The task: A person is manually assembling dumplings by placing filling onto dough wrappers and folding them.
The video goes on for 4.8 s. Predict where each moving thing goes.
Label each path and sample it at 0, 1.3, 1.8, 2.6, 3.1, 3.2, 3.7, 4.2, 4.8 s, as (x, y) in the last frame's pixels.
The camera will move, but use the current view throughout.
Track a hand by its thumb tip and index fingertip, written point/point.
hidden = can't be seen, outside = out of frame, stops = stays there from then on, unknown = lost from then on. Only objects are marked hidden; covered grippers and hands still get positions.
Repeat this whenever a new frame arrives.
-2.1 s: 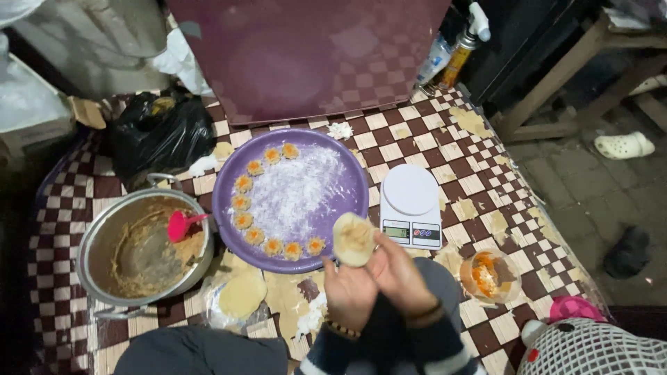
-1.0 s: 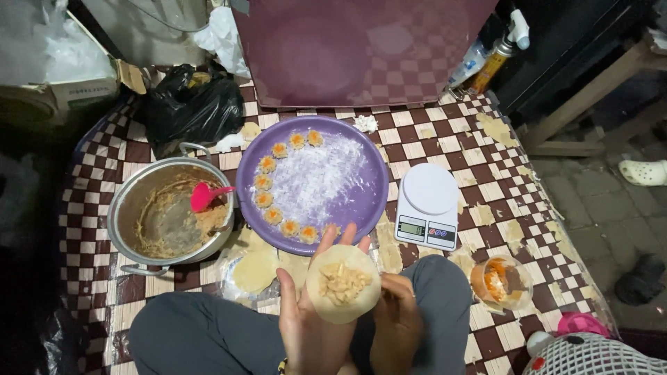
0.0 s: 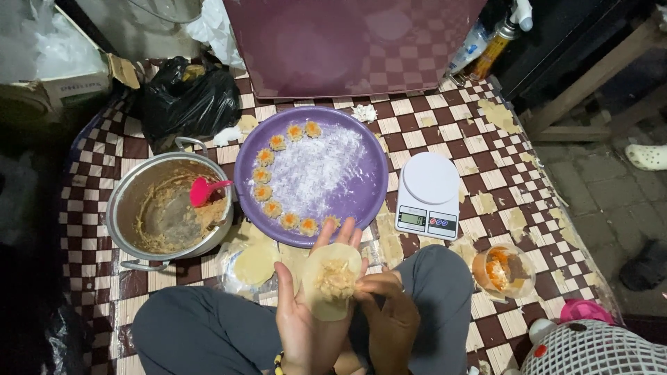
filled dumpling: (332, 281) (329, 281) (332, 285) (332, 285) (338, 291) (337, 290) (340, 293) stops
left hand: (277, 260)/(333, 221) (287, 239)/(343, 212) (296, 238)/(350, 215) (290, 235)/(346, 209) (299, 233)/(358, 214) (293, 231)/(350, 209) (299, 230)/(360, 216) (288, 229)/(347, 204) (296, 230)/(355, 208)
right hand: (358, 295)/(362, 290) (357, 301)/(359, 296) (359, 300)/(364, 293) (372, 301)/(369, 291) (361, 303)/(361, 298) (361, 306)/(362, 301) (360, 304)/(361, 297) (356, 304)/(361, 292) (361, 300)/(363, 288)

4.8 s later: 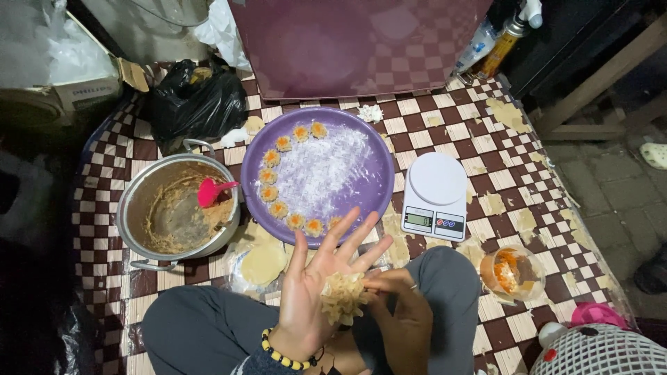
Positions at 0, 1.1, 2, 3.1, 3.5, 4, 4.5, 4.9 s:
filled dumpling: (343, 297) (338, 276) (345, 276) (306, 277) (311, 274) stops
left hand: (298, 230)/(357, 208) (298, 222)/(347, 197) (295, 233)/(346, 214) (283, 246)/(311, 221) (289, 244)/(318, 219) (291, 246)/(320, 221) stops
right hand: (364, 300)/(366, 288) (305, 291)/(368, 224) (316, 276)/(373, 226) (517, 274)/(519, 262) (511, 268)/(515, 261) (514, 260)/(512, 256) (515, 263)/(523, 253) (519, 266)/(525, 261)

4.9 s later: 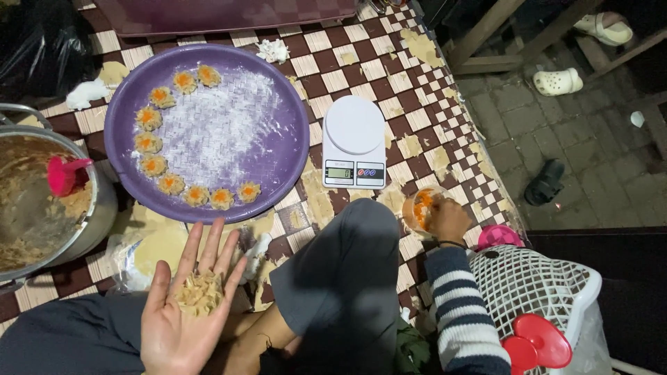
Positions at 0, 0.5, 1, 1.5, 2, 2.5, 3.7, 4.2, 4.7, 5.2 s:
filled dumpling: (200, 294) (186, 301) (185, 327) (160, 339) (166, 341) (167, 345) (167, 342) (159, 347) (166, 336) (179, 353)
pinch of grated carrot: hidden hidden (221, 308) (205, 304) (213, 304) (215, 304) (215, 300) (214, 303) (208, 298) (214, 319)
left hand: (166, 260)/(203, 222) (165, 264)/(202, 223) (172, 265)/(218, 229) (148, 269)/(198, 226) (151, 271)/(203, 227) (153, 273)/(205, 229) (150, 271)/(200, 222) (149, 272)/(197, 224) (153, 268)/(195, 221) (161, 269)/(212, 223)
right hand: (434, 212)/(439, 206) (431, 203)/(432, 201) (239, 313)/(225, 307) (239, 322)/(205, 307) (254, 317)/(213, 308) (230, 324)/(193, 312) (242, 315)/(209, 310) (255, 314)/(215, 300) (256, 314)/(217, 311) (186, 371)/(263, 246)

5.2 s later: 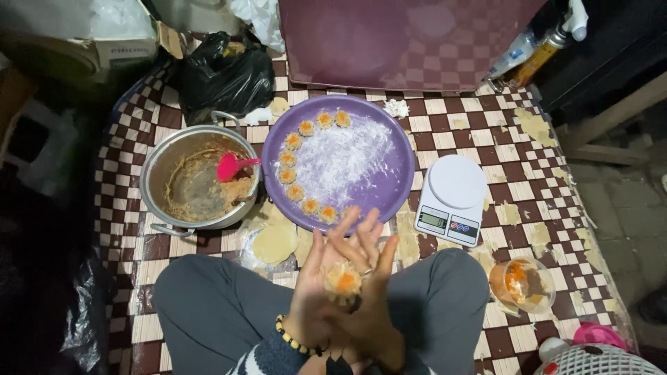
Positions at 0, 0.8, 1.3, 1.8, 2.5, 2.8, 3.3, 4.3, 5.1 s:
filled dumpling: (343, 281) (336, 277) (310, 216) (291, 172) (334, 164) (334, 181) stops
round purple tray: (338, 164) (338, 164) (338, 164) (338, 164) (338, 164) (338, 164) (335, 165) (332, 158) (326, 145)
pinch of grated carrot: (345, 281) (340, 275) hidden hidden hidden (334, 180) stops
left hand: (320, 231)/(360, 209) (304, 229)/(347, 214) (294, 251)/(333, 243) (307, 241)/(341, 232) (289, 257)/(314, 243) (296, 258)/(321, 246) (315, 252)/(336, 245) (286, 293)/(314, 281) (219, 296)/(254, 279)
right hand: (319, 312)/(393, 236) (306, 305)/(382, 227) (323, 307)/(301, 276) (353, 245)/(346, 206) (371, 209)/(359, 177) (394, 194)/(389, 162) (405, 172)/(409, 161) (363, 212)/(363, 215) (293, 243)/(273, 226)

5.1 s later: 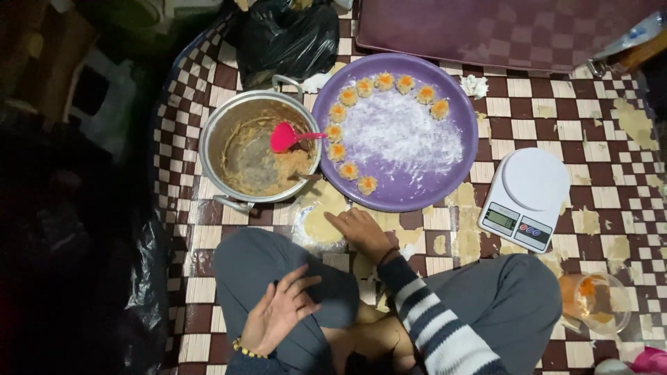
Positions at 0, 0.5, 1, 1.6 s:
round dough wrapper: (324, 224) (324, 219) (309, 248) (255, 258)
left hand: (273, 282)/(307, 268) (285, 273)/(311, 255) (273, 245)/(304, 221) (217, 256)/(231, 233)
right hand: (345, 232)/(326, 212) (344, 224)/(333, 202) (310, 279)/(296, 256) (285, 184)/(276, 175)

